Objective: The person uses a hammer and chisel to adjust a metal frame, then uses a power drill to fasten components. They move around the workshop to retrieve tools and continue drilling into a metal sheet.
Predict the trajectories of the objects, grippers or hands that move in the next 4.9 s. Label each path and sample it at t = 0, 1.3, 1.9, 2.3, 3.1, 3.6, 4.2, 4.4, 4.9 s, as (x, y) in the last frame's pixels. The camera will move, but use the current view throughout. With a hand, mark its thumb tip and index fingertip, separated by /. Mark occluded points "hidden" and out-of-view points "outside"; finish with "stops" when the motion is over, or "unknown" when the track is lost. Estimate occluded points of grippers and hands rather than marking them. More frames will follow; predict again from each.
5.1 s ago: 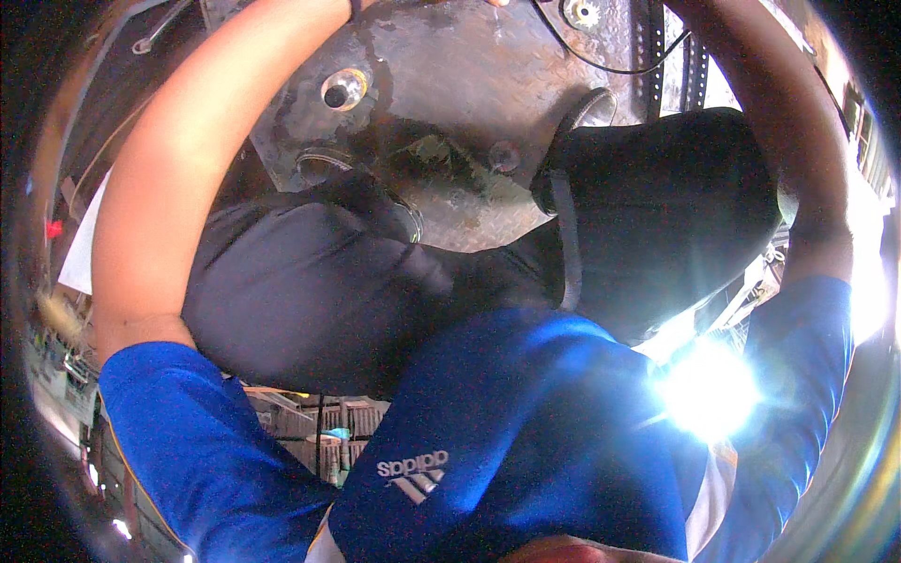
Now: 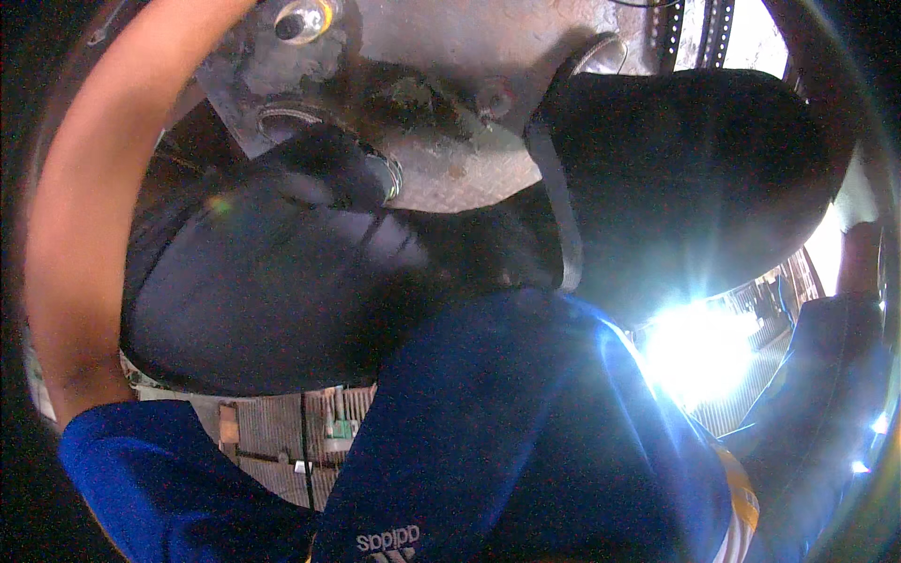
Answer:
right hand: outside (434, 7)/outside (390, 3)/outside (408, 15)/(447, 5) outside/(440, 1) outside/(432, 7) outside outside outside

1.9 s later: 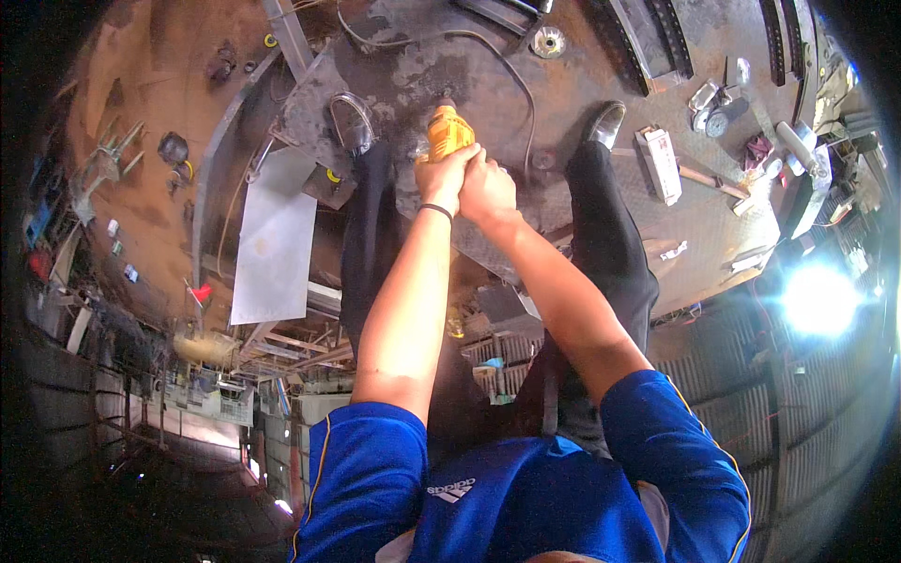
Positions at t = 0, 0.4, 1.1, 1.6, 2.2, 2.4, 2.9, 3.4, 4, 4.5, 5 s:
left hand: (473, 145)/(459, 149) (478, 147)/(463, 149) (482, 145)/(465, 152) (481, 145)/(461, 155) (470, 145)/(455, 152) (474, 143)/(462, 147) (466, 140)/(471, 138) (460, 141)/(473, 133) (480, 163)/(434, 133) (466, 148)/(457, 135) (478, 132)/(462, 122)
right hand: (465, 179)/(481, 160) (474, 180)/(487, 162) (468, 177)/(484, 162) (468, 175)/(482, 165) (465, 173)/(477, 166) (479, 170)/(487, 161) (480, 166)/(487, 157) (491, 183)/(497, 139) (453, 196)/(474, 187) (477, 183)/(488, 169) (484, 174)/(495, 163)

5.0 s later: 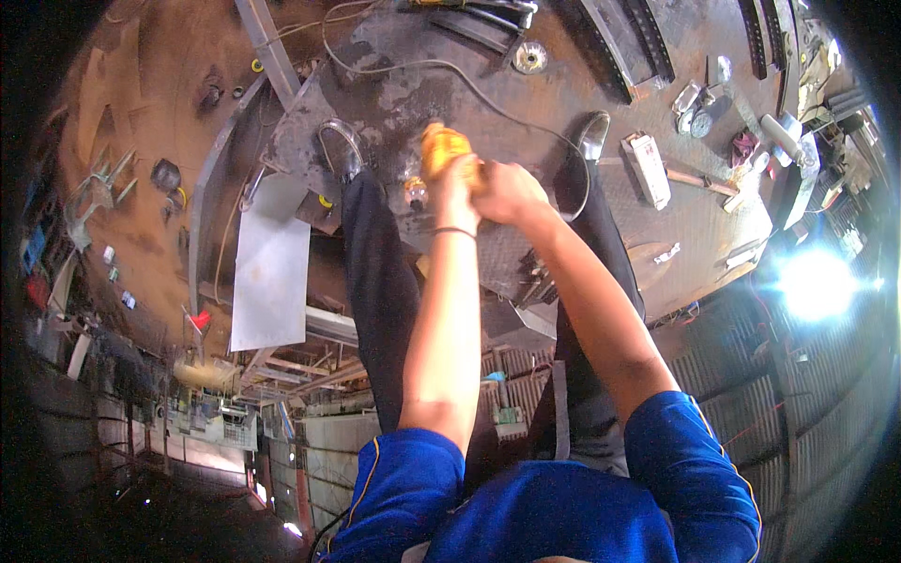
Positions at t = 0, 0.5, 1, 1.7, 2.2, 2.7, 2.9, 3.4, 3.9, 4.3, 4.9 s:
yellow corded power drill: (446, 149) (419, 159) (461, 163) (445, 168) (441, 165) (441, 171) (446, 169) (438, 161) (438, 166) (446, 164) (441, 150)
left hand: (466, 152)/(451, 143) (437, 175)/(425, 157) (497, 178)/(475, 168) (473, 190)/(453, 176) (468, 181)/(445, 169) (450, 184)/(448, 175) (416, 199)/(435, 190) (460, 169)/(437, 157) (444, 175)/(437, 165) (447, 181)/(455, 173) (425, 168)/(446, 149)
right hand: (474, 194)/(484, 182) (431, 213)/(449, 198) (484, 223)/(499, 206) (462, 227)/(477, 212) (457, 223)/(473, 209) (463, 213)/(469, 192) (476, 208)/(484, 168) (446, 217)/(467, 203) (452, 221)/(469, 211) (471, 221)/(487, 201) (465, 192)/(470, 177)

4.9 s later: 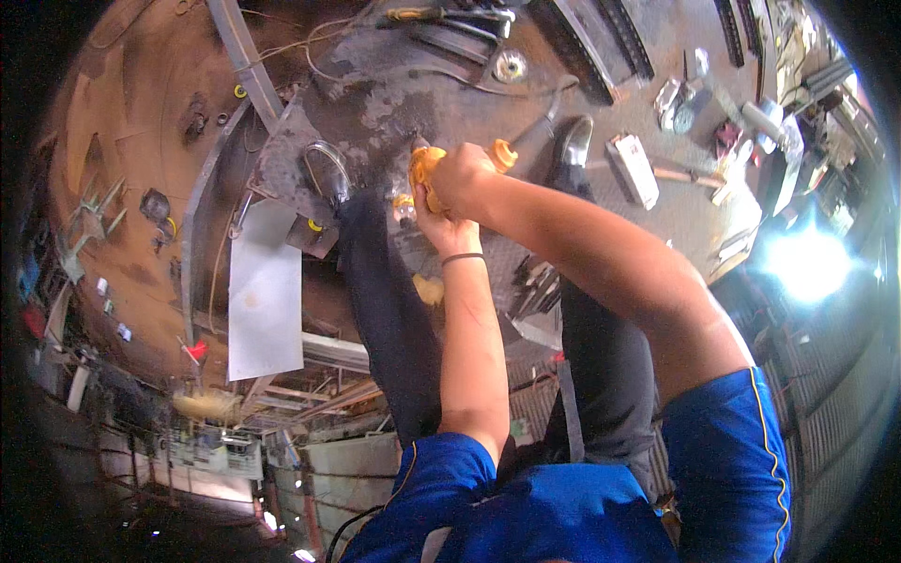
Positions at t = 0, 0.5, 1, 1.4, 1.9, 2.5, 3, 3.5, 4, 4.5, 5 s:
yellow corded power drill: (427, 166) (427, 169) (419, 135) (457, 225) (430, 180) (430, 181) (426, 177) (425, 176) (425, 181) (422, 176) (431, 180)
left hand: (411, 186)/(432, 165) (452, 188)/(427, 166) (445, 137)/(431, 132) (476, 228)/(458, 216) (459, 195)/(434, 179) (457, 195)/(434, 184) (449, 193)/(434, 180) (451, 191)/(433, 181) (441, 191)/(440, 182) (437, 183)/(437, 178) (455, 203)/(440, 184)
right hand: (454, 207)/(457, 191) (442, 222)/(456, 209) (442, 179)/(456, 167) (482, 271)/(492, 246) (455, 233)/(471, 218) (452, 236)/(468, 219) (448, 233)/(464, 215) (447, 233)/(463, 215) (450, 229)/(465, 213) (443, 237)/(463, 193) (443, 237)/(455, 225)

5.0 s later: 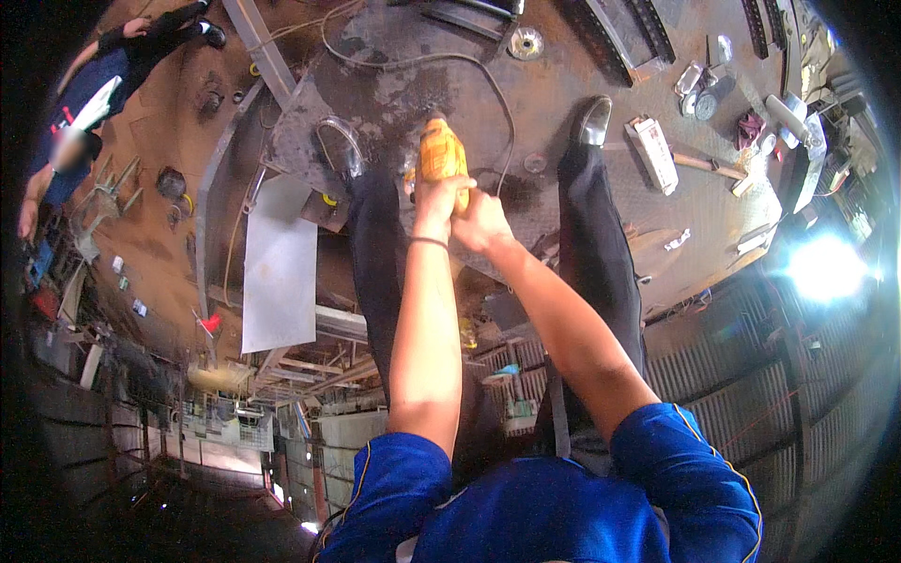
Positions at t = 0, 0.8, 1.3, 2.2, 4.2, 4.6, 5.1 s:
yellow corded power drill: (442, 153) (436, 154) (436, 156) (434, 146) (506, 190) (516, 185) (506, 182)
small plastic bottle with yellow label: (410, 177) (410, 177) (410, 177) (410, 177) (410, 177) (413, 182) (386, 160)
left hand: (466, 178)/(451, 158) (464, 176)/(451, 157) (450, 170)/(459, 156) (459, 173)/(448, 166) (519, 207)/(522, 198) (428, 192)/(404, 195) (401, 166)/(372, 160)
right hand: (453, 211)/(466, 200) (454, 212)/(475, 177) (466, 207)/(477, 171) (439, 205)/(455, 196) (557, 249)/(563, 229) (541, 228)/(554, 211) (530, 228)/(540, 210)

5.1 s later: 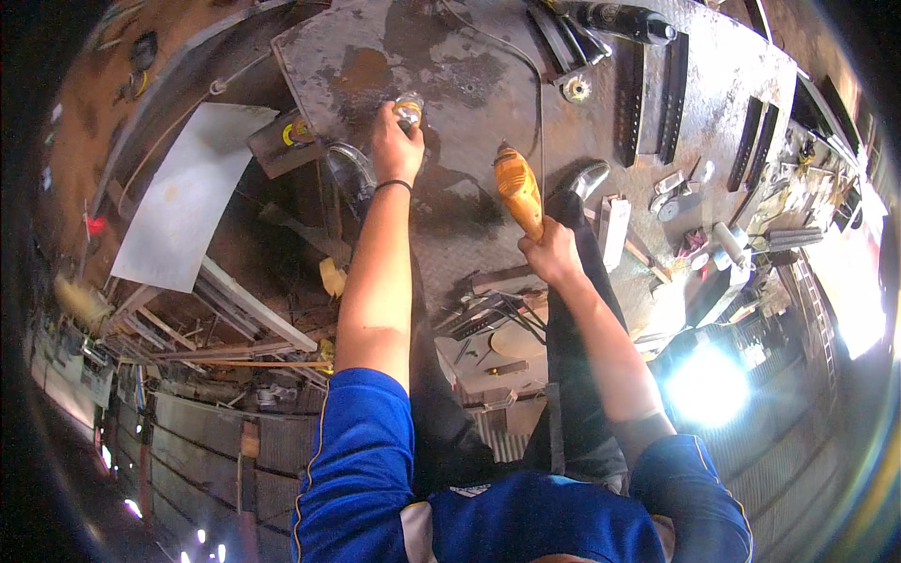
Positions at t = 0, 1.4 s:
yellow corded power drill: (518, 189) (507, 221)
small plastic bottle with yellow label: (407, 111) (429, 170)
left hand: (416, 126)/(393, 103) (468, 155)/(431, 170)
right hand: (524, 241)/(535, 230) (539, 276)/(545, 236)

